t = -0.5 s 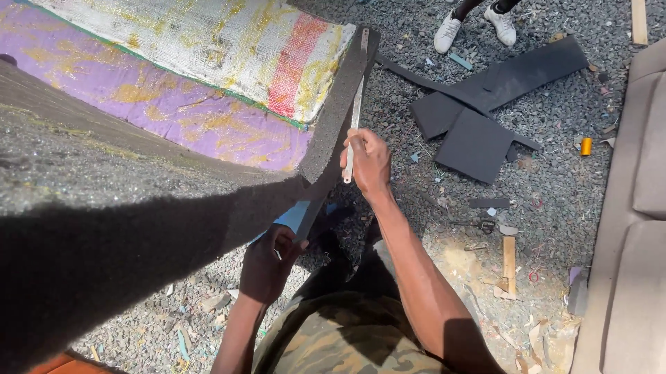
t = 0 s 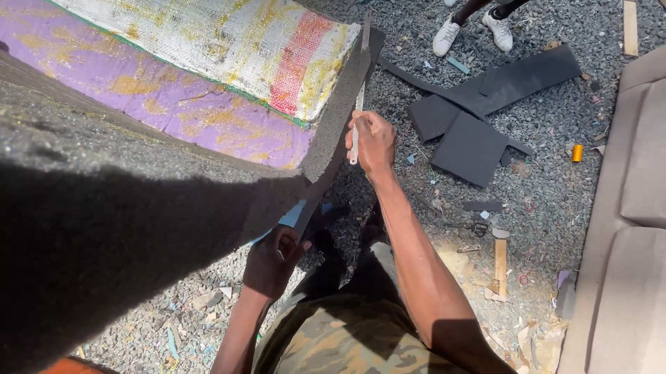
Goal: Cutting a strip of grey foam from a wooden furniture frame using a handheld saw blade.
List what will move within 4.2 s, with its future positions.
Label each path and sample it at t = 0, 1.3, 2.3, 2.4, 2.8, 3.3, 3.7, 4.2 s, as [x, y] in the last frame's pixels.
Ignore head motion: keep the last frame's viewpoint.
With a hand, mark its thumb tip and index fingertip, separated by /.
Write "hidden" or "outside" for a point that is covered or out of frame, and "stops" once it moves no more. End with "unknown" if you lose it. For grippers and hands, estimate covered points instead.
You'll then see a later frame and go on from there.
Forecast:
metal saw blade: [360, 91] [337, 136] [335, 150] [335, 149] [335, 173] [338, 167] [333, 178] [332, 179]
grey foam strip: [311, 206] [301, 214] [301, 228] [303, 223] [304, 229] [305, 227] [305, 223] hidden
left hand: [308, 243]/[294, 240] [303, 250]/[292, 247] [318, 258]/[309, 252] [320, 258]/[311, 252] [320, 257]/[314, 250] [313, 256]/[313, 248] [312, 248]/[314, 242] [355, 225]/[349, 223]
right hand: [359, 123]/[348, 131] [336, 155]/[330, 166] [335, 187]/[330, 202] [332, 192]/[327, 208] [338, 206]/[334, 221] [341, 199]/[336, 213] [335, 207]/[332, 224] [335, 210]/[331, 218]

